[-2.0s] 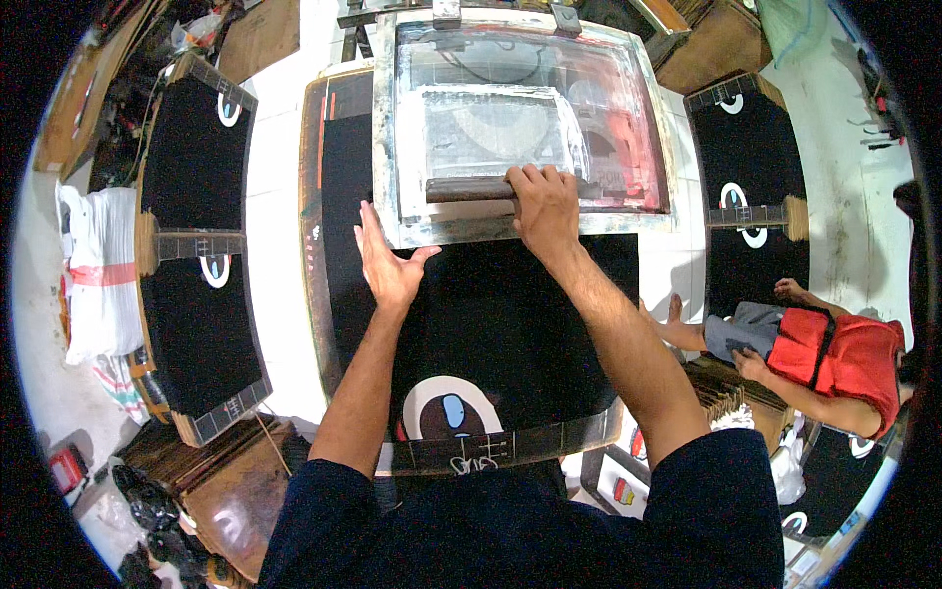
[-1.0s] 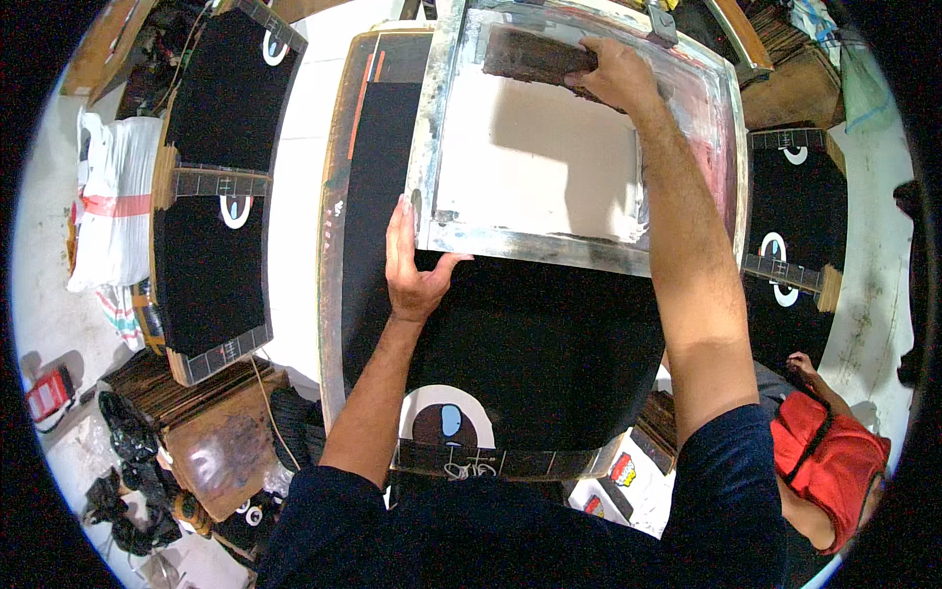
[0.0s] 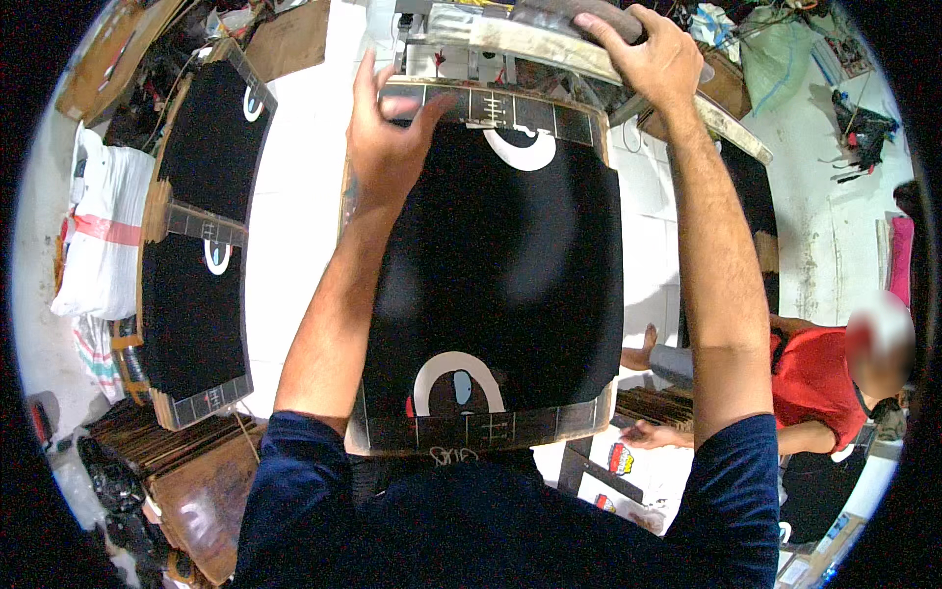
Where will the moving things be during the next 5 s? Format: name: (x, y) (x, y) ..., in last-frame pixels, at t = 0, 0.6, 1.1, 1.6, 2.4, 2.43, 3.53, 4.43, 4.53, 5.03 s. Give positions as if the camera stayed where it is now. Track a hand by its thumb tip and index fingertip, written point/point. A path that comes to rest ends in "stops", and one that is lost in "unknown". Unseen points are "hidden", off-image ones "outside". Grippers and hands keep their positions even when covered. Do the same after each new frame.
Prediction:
dark wooden squeegee: (606, 18) hidden hidden hidden hidden hidden hidden hidden hidden (579, 85)
hinged screen printing frame: (596, 62) (591, 7) (610, 11) (599, 9) (623, 27) (623, 23) (613, 41) (617, 40) (617, 40) (599, 103)
board with black printed fabric: hidden (357, 353) (345, 351) (301, 248) (411, 270) (414, 267) (473, 279) stops
left hand: (443, 104)/(370, 63) (367, 417)/(371, 414) (325, 423)/(320, 418) (242, 248)/(238, 253) (579, 398)/(579, 372) (550, 393)/(540, 369) (326, 395)/(337, 409) (364, 402)/(326, 395) (365, 401)/(327, 396) (385, 166)/(404, 157)
right hand: (584, 27)/(630, 25) outside outside outside outside outside outside outside outside (546, 89)/(592, 74)

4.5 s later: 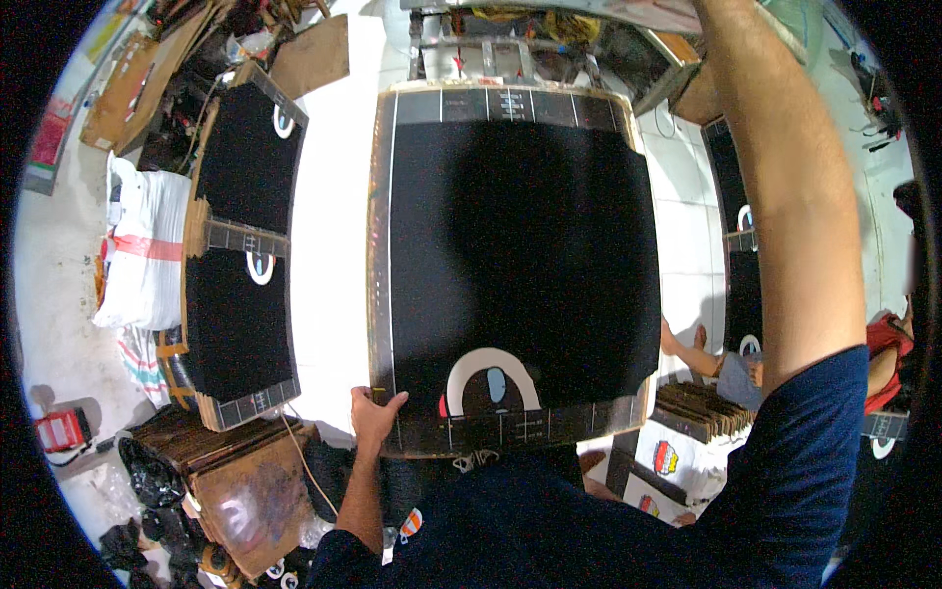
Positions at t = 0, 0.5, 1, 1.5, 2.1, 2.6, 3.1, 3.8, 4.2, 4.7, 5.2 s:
dark wooden squeegee: hidden (579, 61) (543, 172) (537, 127) (538, 112) (549, 185) (538, 157) (527, 108) (544, 187) outside outside
hinged screen printing frame: (611, 12) (603, 76) (560, 137) (557, 137) (556, 141) (556, 140) (550, 138) (550, 136) (550, 136) (567, 22) outside
left hand: (404, 394)/(367, 391) (400, 161)/(423, 152) (478, 235)/(422, 208) (485, 244)/(428, 209) (483, 246)/(429, 208) (486, 238)/(428, 195) (487, 235)/(444, 199) unknown
right hand: outside (545, 68)/(591, 48) (544, 176)/(541, 158) (539, 132)/(538, 124) (534, 119)/(538, 104) (552, 199)/(548, 180) (553, 169)/(550, 148) (545, 120)/(541, 100) (565, 208)/(559, 181) outside outside

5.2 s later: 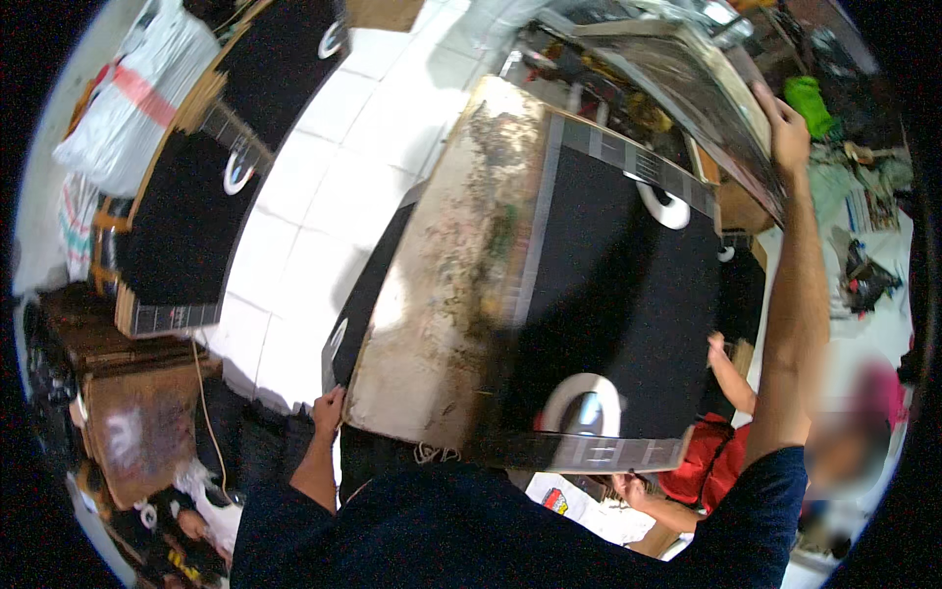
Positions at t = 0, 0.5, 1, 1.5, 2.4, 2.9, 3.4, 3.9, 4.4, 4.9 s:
dark wooden squeegee: (758, 81) (764, 81) (740, 75) (733, 81) (747, 96) hidden hidden hidden (673, 180) (583, 222)
hinged screen printing frame: (689, 103) (692, 98) (685, 98) (708, 126) (721, 132) (732, 159) (742, 174) (721, 124) (685, 187) (608, 204)
board with black printed fabric: (368, 294) (367, 294) (350, 240) (457, 308) (455, 259) (499, 302) (502, 303) (503, 293) (516, 293) (516, 293)
left hand: (342, 390)/(339, 387) (331, 399)/(325, 386) (284, 305)/(280, 301) (510, 437)/(525, 420) (277, 373)/(291, 390) (349, 393)/(324, 387) (361, 403)/(328, 389) (362, 389)/(320, 367) (503, 186)/(501, 177) (506, 265)/(475, 209)
right hand: (756, 88)/(768, 97) (766, 87)/(767, 93) (746, 84)/(756, 90) (724, 75)/(739, 76) (732, 88)/(748, 94) (740, 92)/(753, 110) (750, 76)/(762, 97) (759, 70)/(769, 89) (655, 177)/(683, 175) (581, 224)/(586, 210)

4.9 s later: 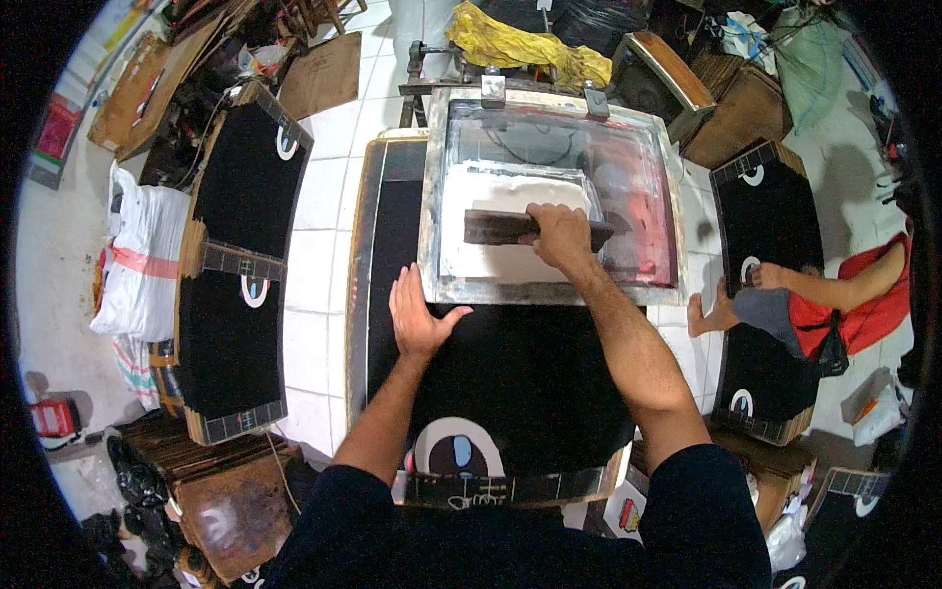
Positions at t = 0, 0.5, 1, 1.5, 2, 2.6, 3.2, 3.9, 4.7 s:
dark wooden squeegee: (536, 228) (532, 225) (531, 173) (533, 259) (528, 254) (526, 201) (550, 153) hidden hidden
hinged screen printing frame: (553, 197) (551, 203) (547, 204) (549, 207) (547, 204) (547, 206) (562, 172) (606, 81) (582, 81)
board with black printed fabric: hidden hidden hidden hidden hidden hidden hidden (380, 386) (315, 332)
left hand: (468, 305)/(413, 266) (468, 306)/(413, 265) (467, 310)/(413, 266) (464, 302)/(405, 256) (460, 303)/(414, 267) (461, 305)/(416, 269) (442, 220)/(364, 168) (392, 465)/(390, 459) (288, 355)/(286, 355)
right hand: (535, 231)/(533, 214) (531, 228)/(532, 214) (528, 180)/(529, 164) (536, 263)/(531, 250) (533, 260)/(535, 238) (532, 210)/(533, 191) (530, 169)/(593, 143) outside outside

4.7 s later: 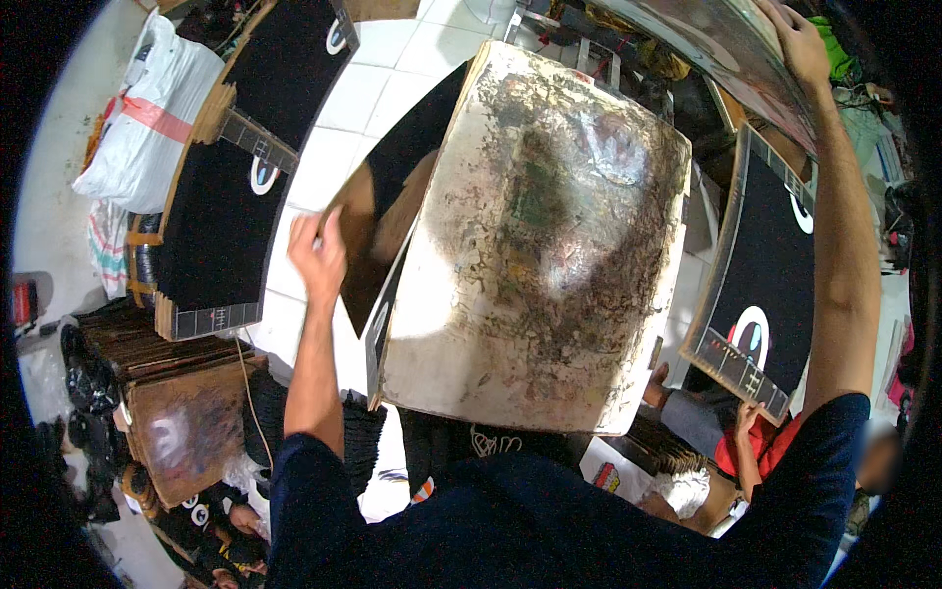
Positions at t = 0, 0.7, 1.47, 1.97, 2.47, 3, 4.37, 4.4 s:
dark wooden squeegee: hidden hidden hidden hidden hidden (688, 121) (612, 119) (613, 122)
hinged screen printing frame: (721, 59) (743, 84) (735, 94) (755, 100) (774, 106) (703, 122) (618, 158) (618, 159)
board with black printed fabric: (390, 191) (488, 253) (538, 250) (529, 273) (531, 262) (534, 253) stops
left hand: (332, 220)/(329, 220) (628, 420)/(643, 390) (352, 335)/(361, 353) (394, 384)/(359, 369) (398, 363)/(351, 348) (513, 137)/(520, 132) (529, 230)/(496, 172) (529, 230)/(495, 172)
right hand: outside/(773, 12) (736, 2)/(759, 21) (740, 13)/(768, 27) outside/(766, 5) outside (663, 115)/(702, 115) (608, 128)/(615, 113) (607, 132)/(615, 117)

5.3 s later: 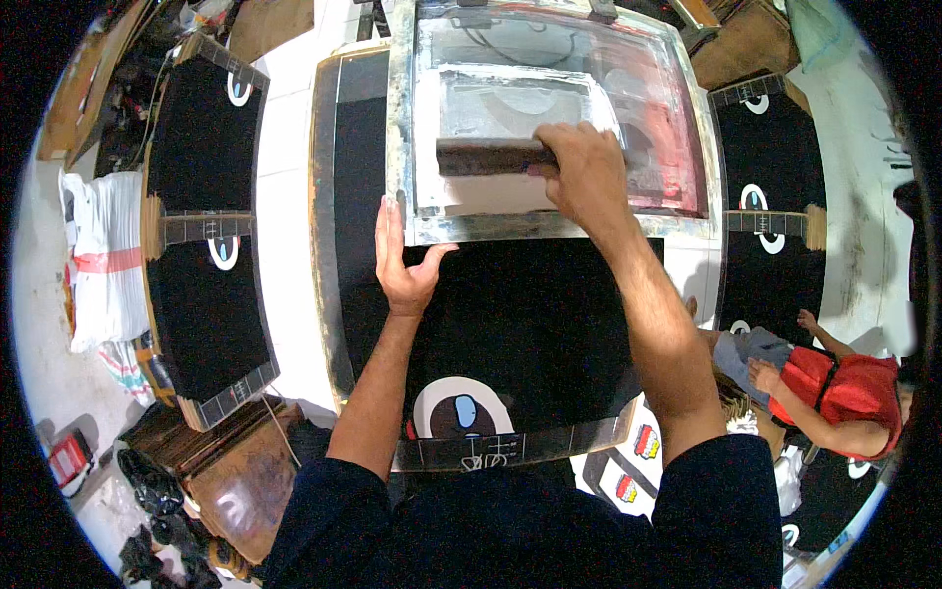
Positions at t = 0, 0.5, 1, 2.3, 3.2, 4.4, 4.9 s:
dark wooden squeegee: (527, 155) (513, 55) (532, 203) hidden hidden hidden hidden
hinged screen printing frame: (548, 118) (545, 114) (555, 121) outside outside outside outside
board with black printed fabric: hidden hidden hidden (371, 302) (278, 413) (494, 273) (465, 289)
left hand: (451, 238)/(393, 198) (454, 242)/(393, 200) (450, 235)/(400, 195) (386, 408)/(369, 390) (398, 460)/(391, 440) (324, 393)/(333, 406) (352, 433)/(332, 430)
right hand: (535, 160)/(534, 132) (519, 69)/(523, 39) (546, 215)/(538, 189) unknown

